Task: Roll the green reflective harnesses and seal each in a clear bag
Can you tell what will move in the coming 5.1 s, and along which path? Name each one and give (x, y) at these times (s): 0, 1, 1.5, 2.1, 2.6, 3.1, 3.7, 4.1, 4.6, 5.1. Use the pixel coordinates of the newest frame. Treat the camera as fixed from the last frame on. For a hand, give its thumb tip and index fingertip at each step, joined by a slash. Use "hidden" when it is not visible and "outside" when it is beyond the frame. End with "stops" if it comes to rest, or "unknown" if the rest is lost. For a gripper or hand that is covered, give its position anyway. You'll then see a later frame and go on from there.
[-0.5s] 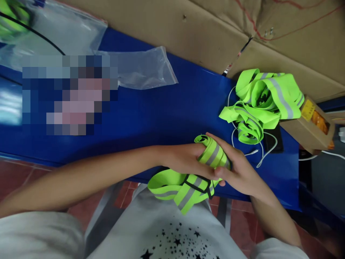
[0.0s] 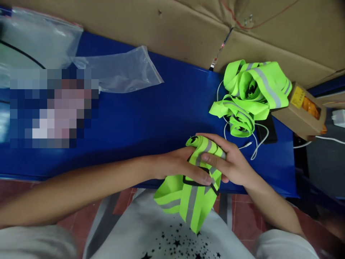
green reflective harness: (199, 174) (216, 148) (217, 150) (213, 148) (215, 141) (213, 142) (209, 140) (209, 147) (212, 133) (214, 140)
left hand: (217, 183)/(226, 177) (211, 164)/(211, 175) (211, 168)/(206, 174) (213, 173)/(214, 170) (213, 160)/(203, 157) (213, 179)/(218, 102) (217, 154)/(204, 135) (218, 182)/(210, 133) (217, 151)/(208, 123) (211, 159)/(204, 113)
right hand: (201, 155)/(196, 137) (226, 124)/(210, 130) (230, 130)/(221, 127) (205, 156)/(209, 127) (223, 141)/(211, 125) (218, 141)/(218, 123) (211, 142)/(215, 125) (204, 143)/(210, 127) (213, 142)/(216, 116) (199, 155)/(210, 130)

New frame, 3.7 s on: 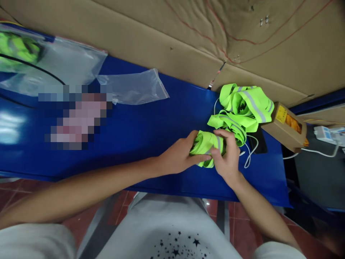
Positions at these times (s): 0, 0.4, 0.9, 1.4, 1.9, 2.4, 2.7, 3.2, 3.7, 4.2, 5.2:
green reflective harness: (207, 147) (206, 153) (210, 141) (211, 148) (230, 130) (221, 132) (219, 133) (208, 138) (209, 140) (209, 146) (201, 161)
clear zip bag: (136, 88) (136, 88) (136, 88) (136, 88) (151, 103) (157, 119) (167, 129) (162, 131) (164, 133) (169, 138) (166, 157)
left hand: (214, 159)/(203, 143) (214, 184)/(208, 142) (214, 156)/(206, 133) (208, 164)/(203, 124) (178, 118)/(174, 105) (186, 143)/(189, 102) (203, 159)/(206, 113) (193, 154)/(205, 117) (198, 155)/(209, 122) (202, 160)/(218, 135) (195, 181)/(193, 157)
right hand: (208, 149)/(212, 135) (203, 149)/(208, 136) (211, 148)/(213, 127) (198, 160)/(207, 139) (229, 133)/(230, 123) (220, 134)/(220, 125) (215, 135)/(215, 128) (201, 144)/(208, 131) (200, 146)/(210, 130) (199, 155)/(202, 137) (200, 171)/(199, 149)

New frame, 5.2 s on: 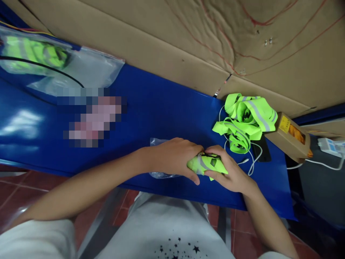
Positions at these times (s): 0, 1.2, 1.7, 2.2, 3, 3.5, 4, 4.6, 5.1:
green reflective harness: (206, 165) (198, 169) (181, 182) (200, 164) (190, 159) (187, 154) (187, 158) (187, 164) (187, 172)
clear zip bag: (172, 160) (182, 177) (183, 177) (200, 161) (192, 156) (189, 151) (189, 154) (190, 160) (190, 168)
left hand: (199, 185)/(198, 161) (217, 171)/(215, 155) (215, 168)/(215, 150) (213, 148)/(213, 132) (205, 128)/(208, 135) (199, 118)/(206, 125) (200, 122)/(205, 131) (204, 129)/(209, 137) (212, 160)/(214, 143)
right hand: (205, 175)/(205, 153) (210, 162)/(205, 148) (205, 166)/(199, 165) (221, 150)/(222, 154) (217, 147)/(217, 154) (217, 145)/(216, 148) (215, 147)/(217, 152) (213, 151)/(215, 155) (209, 152)/(213, 156)

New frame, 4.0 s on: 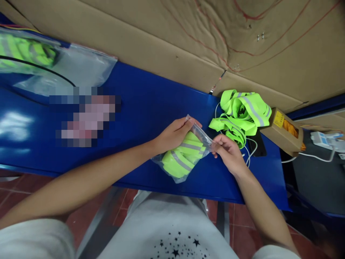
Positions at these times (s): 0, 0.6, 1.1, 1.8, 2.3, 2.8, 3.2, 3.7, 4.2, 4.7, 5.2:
green reflective harness: (183, 155) (184, 161) (184, 168) (183, 171) (185, 167) (184, 169) (184, 172) (184, 172) (173, 119) (169, 112) (147, 89)
clear zip bag: (185, 150) (185, 156) (186, 164) (186, 167) (188, 163) (187, 165) (187, 167) (186, 168) (173, 116) (164, 109) (146, 86)
green reflective harness: (232, 129) (232, 129) (232, 129) (232, 129) (232, 129) (232, 129) (232, 129) (232, 129) (232, 129) (231, 130) (240, 132)
left hand: (196, 119)/(201, 128) (200, 126)/(205, 133) (208, 156)/(210, 140) (206, 165)/(213, 140) (203, 132)/(199, 139) (206, 137)/(203, 142) (206, 144)/(201, 148) (202, 138)/(196, 148) (165, 84)/(165, 82) (188, 132)/(196, 131) (189, 133)/(197, 127)
right hand: (211, 143)/(213, 148) (209, 147)/(211, 151) (205, 148)/(209, 152) (205, 147)/(205, 150) (207, 146)/(206, 148) (205, 150)/(207, 153) (204, 149)/(207, 152) (204, 148)/(205, 151) (209, 145)/(205, 145) (224, 136)/(231, 124) (253, 131)/(254, 123)

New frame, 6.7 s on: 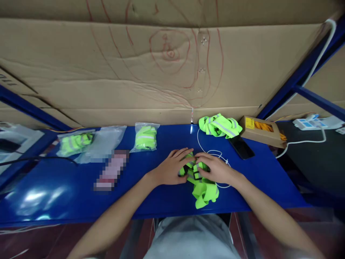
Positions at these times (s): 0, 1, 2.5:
green reflective harness: (199, 180) (197, 184) (190, 189)
left hand: (186, 177)/(196, 160) (188, 162)/(193, 153) (191, 170)/(192, 161)
right hand: (200, 169)/(194, 165) (198, 167)/(190, 157) (195, 173)/(191, 153)

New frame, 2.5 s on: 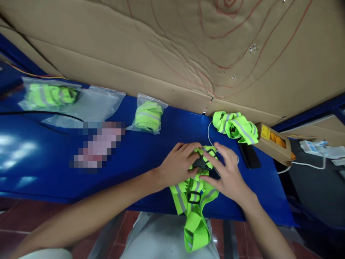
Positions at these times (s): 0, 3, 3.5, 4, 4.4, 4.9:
green reflective harness: (195, 191) hidden hidden (181, 156) (187, 158) (190, 160)

